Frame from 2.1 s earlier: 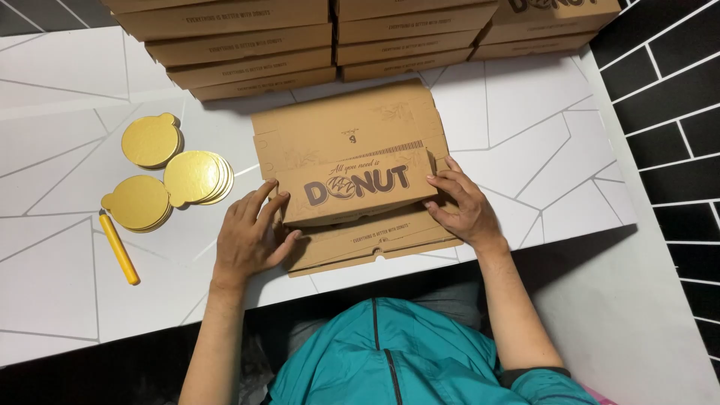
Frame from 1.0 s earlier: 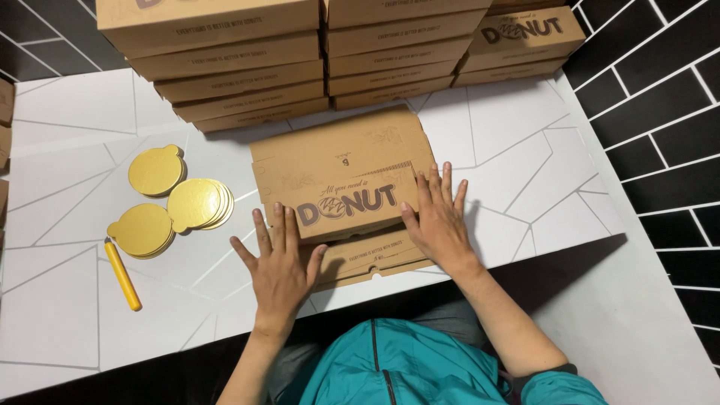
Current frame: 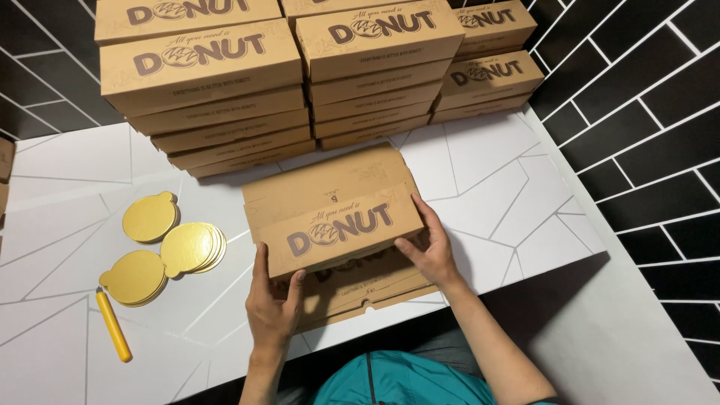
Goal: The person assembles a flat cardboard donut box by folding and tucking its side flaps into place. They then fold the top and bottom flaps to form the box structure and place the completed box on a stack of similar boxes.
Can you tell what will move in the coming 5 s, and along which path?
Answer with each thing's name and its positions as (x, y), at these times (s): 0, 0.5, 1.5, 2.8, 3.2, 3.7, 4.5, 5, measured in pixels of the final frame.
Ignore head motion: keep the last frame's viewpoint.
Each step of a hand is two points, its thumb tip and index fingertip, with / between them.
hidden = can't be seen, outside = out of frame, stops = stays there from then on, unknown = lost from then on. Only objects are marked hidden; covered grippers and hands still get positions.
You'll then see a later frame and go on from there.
assembled brown donut box: (340, 231) (486, 142) (495, 8) hidden hidden hidden (495, 18) (495, 18)
flat cardboard donut box blank: (338, 223) (338, 223) (338, 223) (345, 233) (344, 238) (350, 281) (345, 237) (339, 232)
left hand: (300, 275)/(261, 247) (286, 262)/(270, 236) (306, 297)/(279, 260) (318, 320)/(318, 295) (313, 316)/(314, 309) (279, 343)/(288, 326) (270, 204)/(239, 187) (341, 224)/(315, 201)
right hand: (398, 240)/(415, 197) (551, 162)/(558, 151) (500, 26)/(508, 17) (398, 287)/(386, 272) (401, 292)/(391, 281) (438, 321)/(428, 301) (348, 175)/(343, 155) (324, 185)/(320, 161)

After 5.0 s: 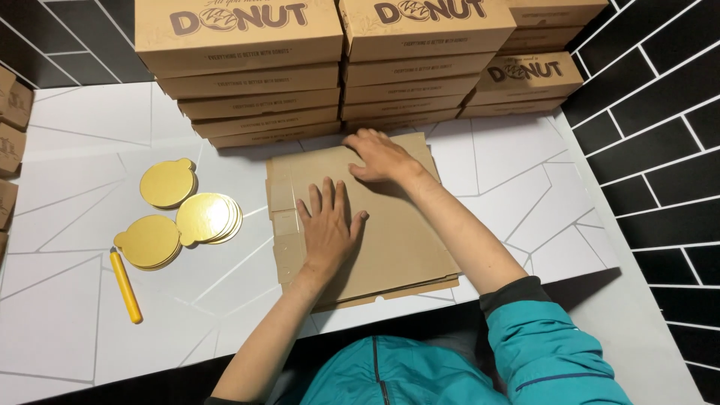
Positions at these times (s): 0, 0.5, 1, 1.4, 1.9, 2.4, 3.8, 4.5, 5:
left hand: (365, 211)/(339, 184) (362, 208)/(337, 183) (361, 212)/(329, 185) (339, 199)/(328, 168) (309, 194)/(298, 165) (351, 197)/(349, 163) (308, 199)/(300, 166) (318, 201)/(316, 166) (317, 201)/(306, 168)
right hand: (350, 169)/(347, 144) (331, 173)/(330, 147) (341, 183)/(333, 172) (348, 195)/(336, 175) (388, 177)/(389, 156) (358, 191)/(351, 160) unknown

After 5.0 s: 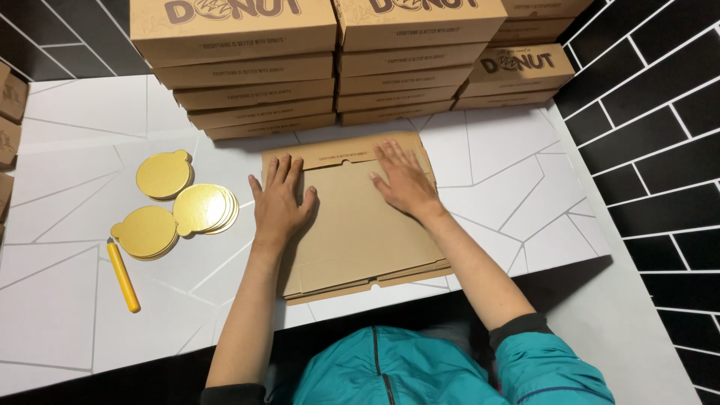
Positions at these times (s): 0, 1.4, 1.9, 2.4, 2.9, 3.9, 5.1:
flat cardboard donut box blank: (354, 214) (353, 214) (354, 223) (355, 230) stops
left hand: (311, 191)/(300, 159) (362, 229)/(349, 200) (360, 233)/(348, 208) (360, 245)/(344, 257) (343, 220)/(339, 190) (351, 222)/(351, 188) (299, 224)/(287, 194)
right hand: (371, 175)/(375, 149) (347, 164)/(343, 140) (360, 192)/(348, 170) (368, 238)/(351, 202) (351, 218)/(344, 193) (359, 217)/(353, 185) (408, 205)/(410, 177)

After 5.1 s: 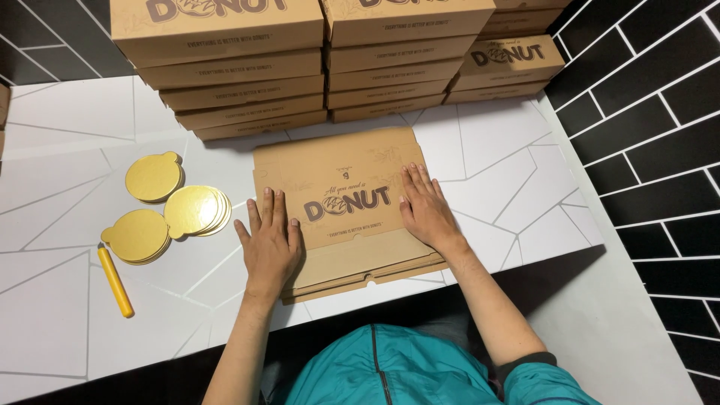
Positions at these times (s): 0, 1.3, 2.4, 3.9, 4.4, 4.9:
flat cardboard donut box blank: (351, 227) (354, 221) (345, 199) (343, 186) stops
left hand: (292, 222)/(279, 193) (338, 266)/(330, 245) (343, 274)/(328, 247) (329, 248)/(342, 239) (327, 278)/(325, 242) (338, 272)/(320, 236)
right hand: (402, 200)/(403, 171) (414, 178)/(406, 156) (381, 244)/(372, 212) (374, 234)/(363, 222) (372, 264)/(370, 231) (379, 257)/(384, 221)

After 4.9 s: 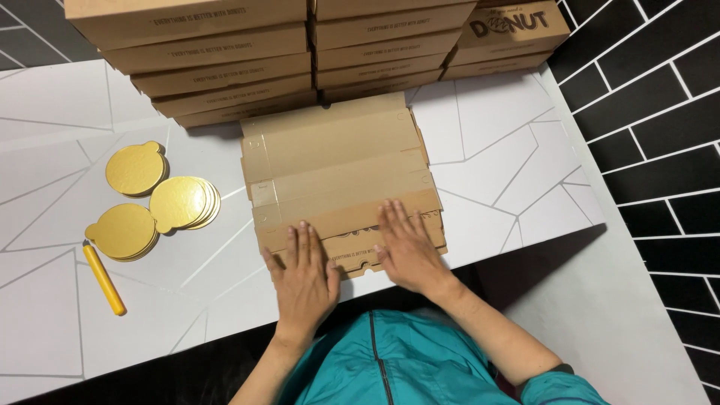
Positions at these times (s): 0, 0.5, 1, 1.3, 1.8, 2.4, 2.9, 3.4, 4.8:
flat cardboard donut box blank: (338, 171) (338, 170) (339, 171) (342, 178) (344, 190) (338, 174) stops
left hand: (332, 262)/(313, 225) (286, 269)/(273, 235) (310, 259)/(278, 208) (289, 272)/(279, 211) (280, 251)/(287, 229) (286, 223)/(273, 227) (278, 200)/(242, 177) (331, 237)/(324, 200) (274, 239)/(259, 214)
right hand: (374, 245)/(379, 208) (410, 232)/(412, 199) (411, 226)/(412, 202) (430, 228)/(426, 222) (433, 240)/(434, 204) (416, 179)/(426, 173) (404, 171)/(420, 145) (344, 241)/(325, 203) (415, 207)/(420, 176)

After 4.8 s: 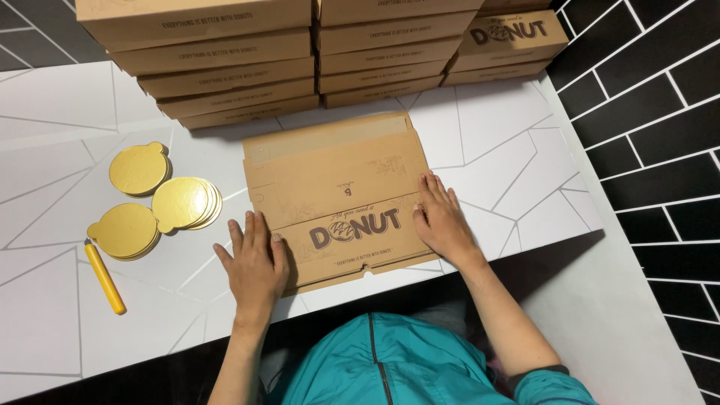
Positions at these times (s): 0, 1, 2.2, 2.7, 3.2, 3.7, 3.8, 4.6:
flat cardboard donut box blank: (338, 177) (342, 185) (350, 211) stops
left hand: (275, 239)/(261, 214) (268, 239)/(256, 223) (351, 186)/(354, 156) (386, 157)/(380, 134) (381, 159)/(376, 129) (380, 160)/(378, 131) (380, 161)/(377, 130) (382, 163)/(380, 148)
right hand: (415, 210)/(421, 179) (430, 205)/(435, 190) (417, 146)/(414, 134) (402, 140)/(406, 116) (390, 150)/(382, 130) (395, 154)/(389, 129) (398, 160)/(391, 138) (424, 162)/(422, 148)

